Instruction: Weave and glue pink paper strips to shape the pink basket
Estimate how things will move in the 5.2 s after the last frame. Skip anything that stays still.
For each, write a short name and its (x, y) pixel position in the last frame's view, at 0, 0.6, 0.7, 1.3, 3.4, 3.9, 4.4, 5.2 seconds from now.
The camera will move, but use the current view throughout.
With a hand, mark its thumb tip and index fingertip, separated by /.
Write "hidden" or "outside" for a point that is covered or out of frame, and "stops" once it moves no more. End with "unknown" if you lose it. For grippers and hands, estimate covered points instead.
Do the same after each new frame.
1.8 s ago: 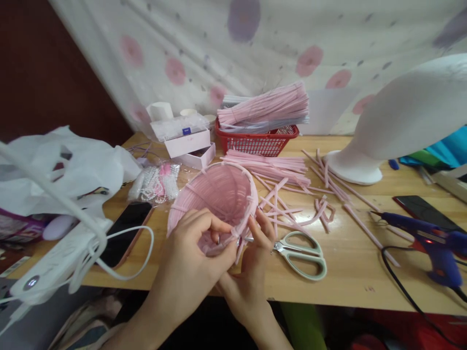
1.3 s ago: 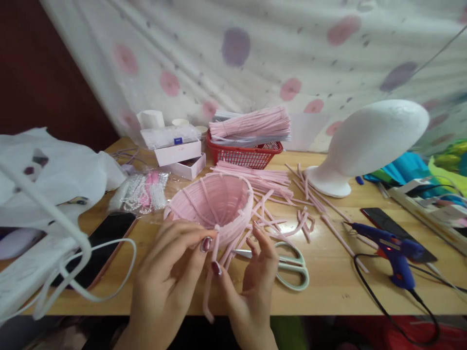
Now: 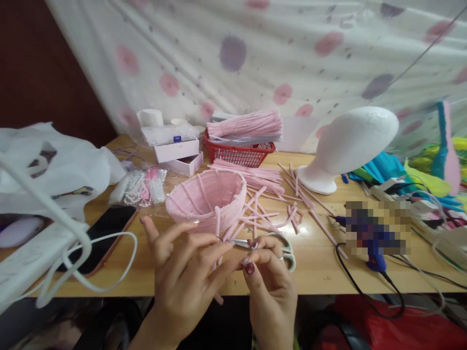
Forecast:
pink woven basket: (207, 202) (207, 202) (207, 202) (207, 202) (206, 213) (206, 214) (200, 209) (194, 205)
white-handled scissors: (276, 249) (276, 249) (276, 249) (276, 249) hidden (263, 262) (269, 254) (256, 247)
right hand: (246, 258)/(242, 268) (300, 239)/(280, 263) (296, 235)/(279, 260) (317, 239)/(303, 257) unknown

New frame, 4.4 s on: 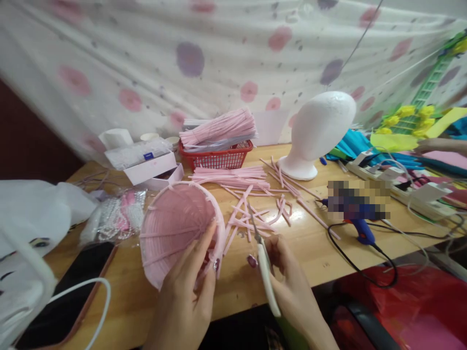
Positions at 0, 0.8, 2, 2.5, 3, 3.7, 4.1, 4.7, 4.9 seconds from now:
pink woven basket: (181, 231) (173, 228) (181, 235) (181, 236) (175, 234) (178, 225) (185, 221) (189, 216) (189, 215)
white-handled scissors: (263, 261) (252, 253) (243, 273) (243, 271) (262, 252) (269, 250) stops
blue hot glue gun: (355, 214) (355, 214) (355, 214) (355, 214) (355, 214) (352, 213) (360, 211) (287, 272) (274, 270)
left hand: (205, 260)/(216, 224) (188, 259)/(213, 217) (212, 265)/(228, 225) (214, 270)/(232, 225) (209, 257)/(219, 221) (215, 253)/(222, 229) (216, 238)/(215, 239) (201, 230)/(206, 232) (202, 226)/(206, 229)
right hand: (249, 256)/(262, 257) (256, 254)/(254, 250) (225, 273)/(233, 251) (223, 269)/(235, 257) (241, 248)/(255, 244) (347, 223)/(358, 233) (351, 211)/(357, 218) (261, 275)/(260, 285) (251, 268)/(253, 284)

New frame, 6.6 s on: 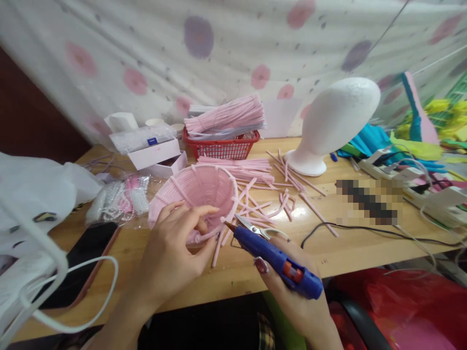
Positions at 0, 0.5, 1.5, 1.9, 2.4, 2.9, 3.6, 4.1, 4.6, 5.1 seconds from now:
blue hot glue gun: (277, 261) (300, 242) (340, 212) (349, 205) (345, 205) stops
left hand: (210, 226)/(218, 212) (208, 227)/(217, 216) (211, 237)/(215, 230) (212, 237)/(216, 229) (215, 232)/(222, 224) (219, 234)/(220, 231) (221, 237)/(221, 236) (220, 236)/(219, 235) (220, 233)/(212, 235) (213, 233)/(217, 227)
right hand: (255, 253)/(272, 274) (282, 235)/(287, 251) unknown

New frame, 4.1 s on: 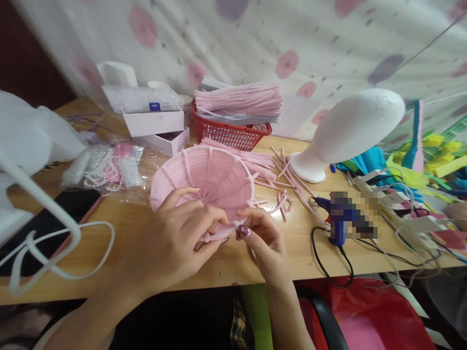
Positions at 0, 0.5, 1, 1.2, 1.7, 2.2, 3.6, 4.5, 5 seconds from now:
pink woven basket: (203, 190) (203, 188) (201, 188) (200, 187) (199, 189) (194, 183) (188, 186) stops
left hand: (223, 227)/(224, 226) (223, 224)/(217, 225) (215, 222)/(222, 217) (219, 224)/(229, 224) (218, 223)/(226, 225) (216, 216)/(218, 203) (238, 291)/(237, 288) unknown
right hand: (242, 227)/(239, 216) (238, 228)/(238, 216) (237, 229)/(235, 214) (236, 228)/(234, 215) (232, 227)/(232, 214) (243, 231)/(252, 207) (229, 273)/(233, 287) (188, 293)/(199, 305) (268, 218)/(256, 223)

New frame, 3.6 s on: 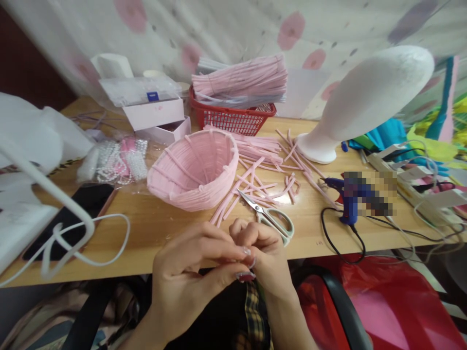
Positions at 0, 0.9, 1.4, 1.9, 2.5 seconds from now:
pink woven basket: (193, 170) (193, 170) (193, 170) (191, 172) (220, 186)
right hand: (239, 249)/(243, 262) (202, 267)/(213, 279) (275, 197)/(263, 205) (259, 138)/(232, 151) (325, 164)/(283, 155)

